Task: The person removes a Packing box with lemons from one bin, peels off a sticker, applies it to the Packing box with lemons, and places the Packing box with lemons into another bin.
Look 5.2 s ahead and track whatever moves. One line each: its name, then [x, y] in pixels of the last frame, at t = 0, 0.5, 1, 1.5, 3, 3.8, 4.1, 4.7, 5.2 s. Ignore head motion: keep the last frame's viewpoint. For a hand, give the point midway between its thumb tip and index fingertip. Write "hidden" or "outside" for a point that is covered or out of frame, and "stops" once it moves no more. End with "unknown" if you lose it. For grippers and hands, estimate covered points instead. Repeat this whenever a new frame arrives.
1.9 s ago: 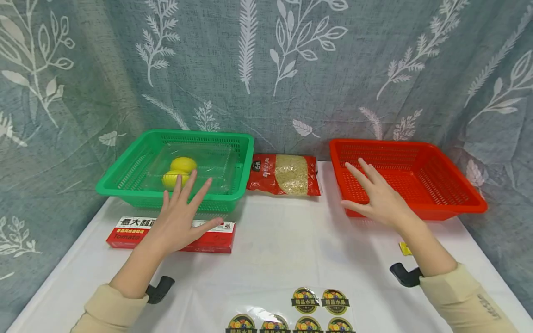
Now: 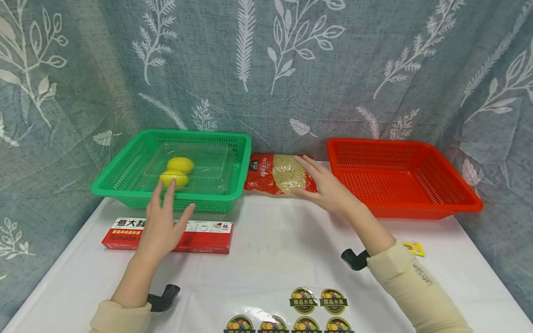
left hand: [176, 191] [169, 191] [162, 194] [159, 196] [165, 196] stops
right hand: [282, 174] [267, 175] [261, 171] [256, 172] [239, 174] [232, 176] [226, 176] [216, 175] [207, 175]

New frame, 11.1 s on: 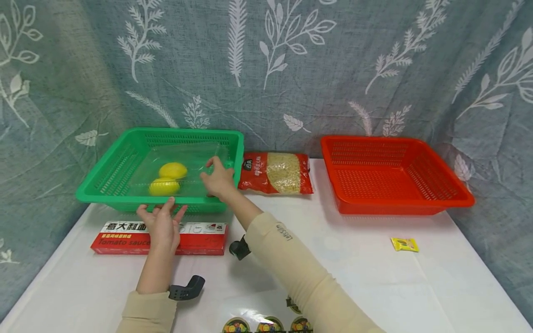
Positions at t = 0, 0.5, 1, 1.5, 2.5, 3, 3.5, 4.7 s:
clear plastic box with two lemons: [179, 169] [180, 163] [181, 160] [183, 157] [198, 156] [219, 160] [247, 160] [282, 191]
right hand: [197, 170] [199, 164] [203, 159] [212, 156] [237, 153] [259, 156] [289, 161] [322, 195]

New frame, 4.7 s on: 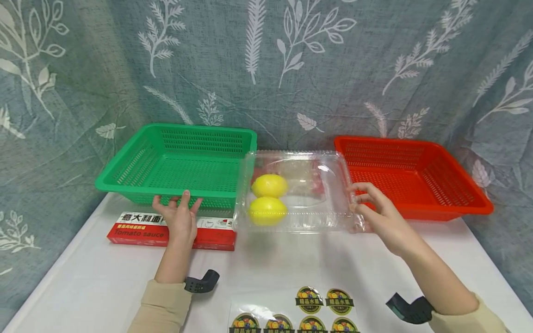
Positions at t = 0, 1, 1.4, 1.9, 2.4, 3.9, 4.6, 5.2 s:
clear plastic box with two lemons: [296, 191] [306, 207] [306, 210] stops
left hand: [166, 189] [175, 187] [175, 187] [175, 189] [174, 190] [191, 197] [229, 222] [245, 236]
right hand: [335, 197] [343, 210] [337, 215] [336, 217] [336, 218] [342, 220] [345, 225] [348, 233]

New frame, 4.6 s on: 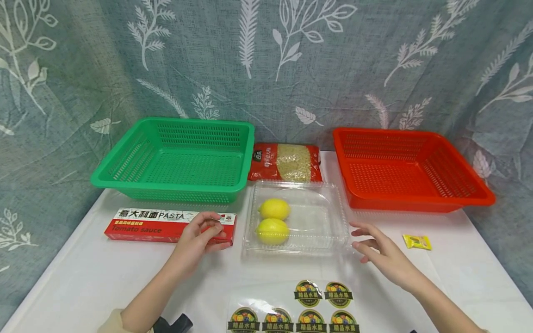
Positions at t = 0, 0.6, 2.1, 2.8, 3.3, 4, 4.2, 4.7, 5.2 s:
left hand: [213, 221] [229, 237] [274, 283] stops
right hand: [337, 232] [339, 241] [295, 283] [295, 286] [297, 286] [299, 285] [300, 284] [301, 282] [303, 279]

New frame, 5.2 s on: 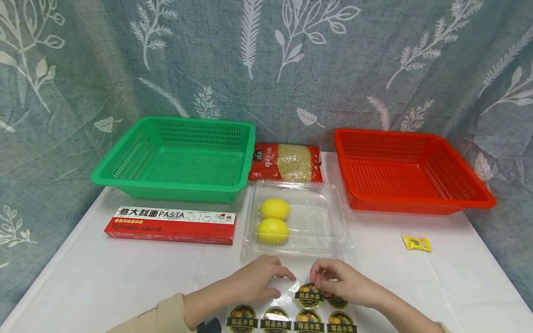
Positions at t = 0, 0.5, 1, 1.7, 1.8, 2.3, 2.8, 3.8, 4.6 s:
round black and gold fruit sticker: [309, 295] [311, 292] [309, 289] [309, 276] [308, 274] [305, 266] [301, 254] [301, 232] [302, 213]
left hand: [276, 284] [277, 284] [282, 277] [284, 271] [282, 269] [280, 262] [278, 251] [276, 229] [282, 212]
right hand: [302, 280] [303, 277] [302, 274] [302, 261] [302, 259] [302, 254] [303, 252] [300, 233] [297, 213]

